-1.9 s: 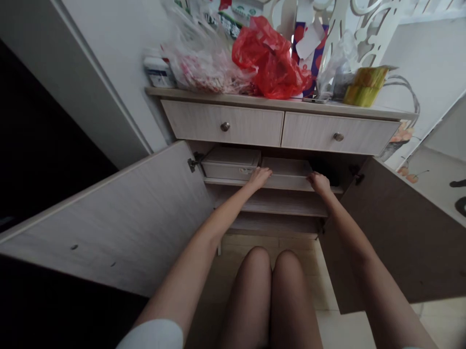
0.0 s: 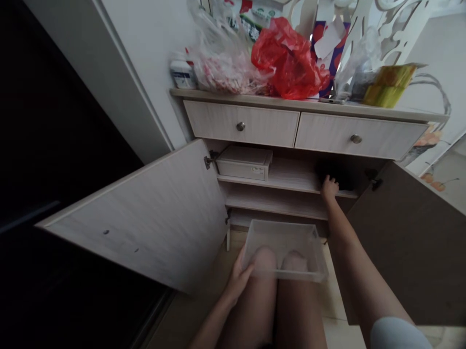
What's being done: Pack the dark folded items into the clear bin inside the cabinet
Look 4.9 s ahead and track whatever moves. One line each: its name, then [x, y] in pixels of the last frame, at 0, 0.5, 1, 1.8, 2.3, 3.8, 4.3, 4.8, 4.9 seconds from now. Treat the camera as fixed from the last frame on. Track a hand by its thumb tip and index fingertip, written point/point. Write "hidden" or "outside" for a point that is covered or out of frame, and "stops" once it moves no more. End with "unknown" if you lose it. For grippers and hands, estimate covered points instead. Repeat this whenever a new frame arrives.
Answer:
black patterned folded umbrella: [325, 174] [304, 208] [282, 240] [286, 237] stops
navy folded umbrella: [339, 177] [339, 177] [339, 177] [334, 175] [323, 185] [285, 250] stops
dark plaid folded umbrella: [348, 178] [348, 178] [348, 178] [348, 178] [348, 178] [343, 175] [337, 185] [294, 258] [291, 263]
right hand: [327, 184]/[328, 179] [326, 221]/[326, 213] [311, 246]/[302, 239] [335, 187]/[333, 185] [332, 194]/[333, 192] [339, 187]/[342, 184] [346, 190]/[348, 190] [329, 260]/[327, 254] [318, 263]/[315, 258]

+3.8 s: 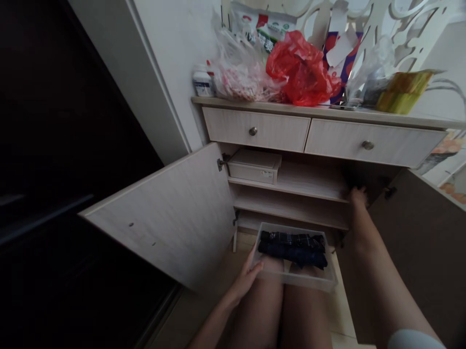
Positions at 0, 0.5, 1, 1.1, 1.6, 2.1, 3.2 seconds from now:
white box with a label: [254, 166] [254, 166] [254, 166] [254, 166] [254, 166] [254, 166] [277, 174]
dark plaid folded umbrella: [353, 181] [347, 192] [301, 264] [298, 268] [293, 269] hidden [294, 268]
left hand: [264, 261]/[262, 243] [264, 262]/[260, 242] [264, 262]/[260, 242] [264, 262]/[260, 242] [263, 262]/[259, 242] [261, 199]/[257, 187] [269, 167]/[257, 160]
right hand: [348, 193]/[352, 191] [356, 196]/[358, 197] [337, 267]/[335, 262] [325, 270]/[323, 265] [324, 248]/[321, 241] unknown

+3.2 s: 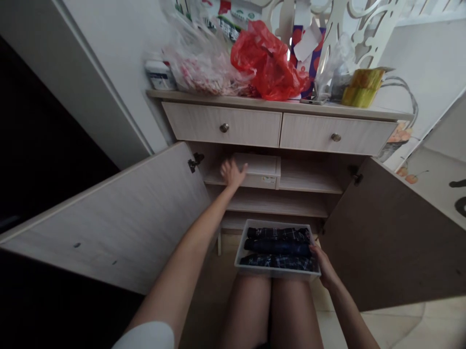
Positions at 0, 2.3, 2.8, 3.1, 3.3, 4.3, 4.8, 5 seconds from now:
white box with a label: [256, 172] [263, 173] [267, 171] [274, 167] [276, 164] stops
right hand: [311, 244]/[301, 241] [294, 174]/[284, 173] [290, 181]/[293, 179] [297, 173]/[299, 175] [297, 168]/[299, 172] [302, 174]/[304, 174] unknown

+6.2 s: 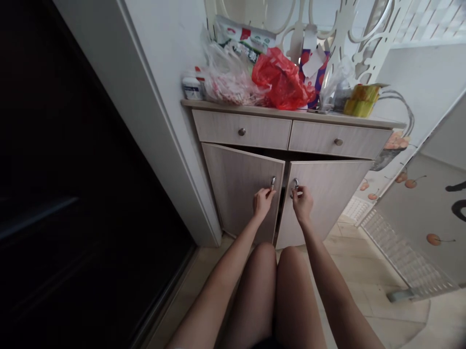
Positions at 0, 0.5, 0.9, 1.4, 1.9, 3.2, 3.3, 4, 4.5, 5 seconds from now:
left hand: [274, 191]/[274, 195] [279, 181]/[278, 185] [278, 180]/[279, 182] [278, 180]/[279, 184] [278, 180]/[280, 182] [271, 202]/[273, 191] [272, 191]/[273, 187] [276, 182]/[277, 184] [270, 192]/[272, 195] [271, 191]/[273, 194]
right hand: [295, 187]/[295, 190] [290, 177]/[290, 179] [289, 174]/[289, 176] [287, 178]/[287, 178] [287, 179]/[288, 178] [301, 205]/[301, 191] [296, 194]/[299, 187] [292, 183]/[290, 184] [304, 202]/[303, 204] [301, 199]/[299, 200]

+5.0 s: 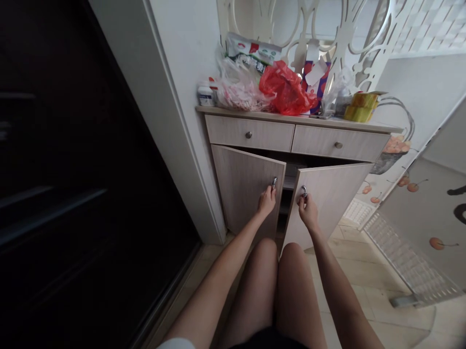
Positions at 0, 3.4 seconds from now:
light wood cabinet door: [249, 196] [170, 206]
light wood cabinet door: [326, 206] [313, 178]
left hand: [274, 190]/[275, 193] [250, 171]/[249, 166]

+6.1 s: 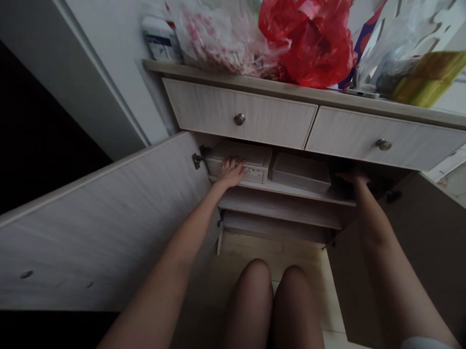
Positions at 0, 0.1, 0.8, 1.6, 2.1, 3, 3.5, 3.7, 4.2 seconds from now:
light wood cabinet door: [115, 233] [115, 233] [115, 233] [115, 233] [115, 233] [216, 227] [242, 206] [242, 200] [244, 194]
light wood cabinet door: [415, 262] [415, 262] [415, 262] [415, 262] [415, 262] [431, 315] [354, 230] [348, 219] [347, 209]
right hand: [334, 172]/[351, 169] [330, 181]/[348, 177] [312, 181]/[311, 180] [332, 194]/[339, 187] unknown

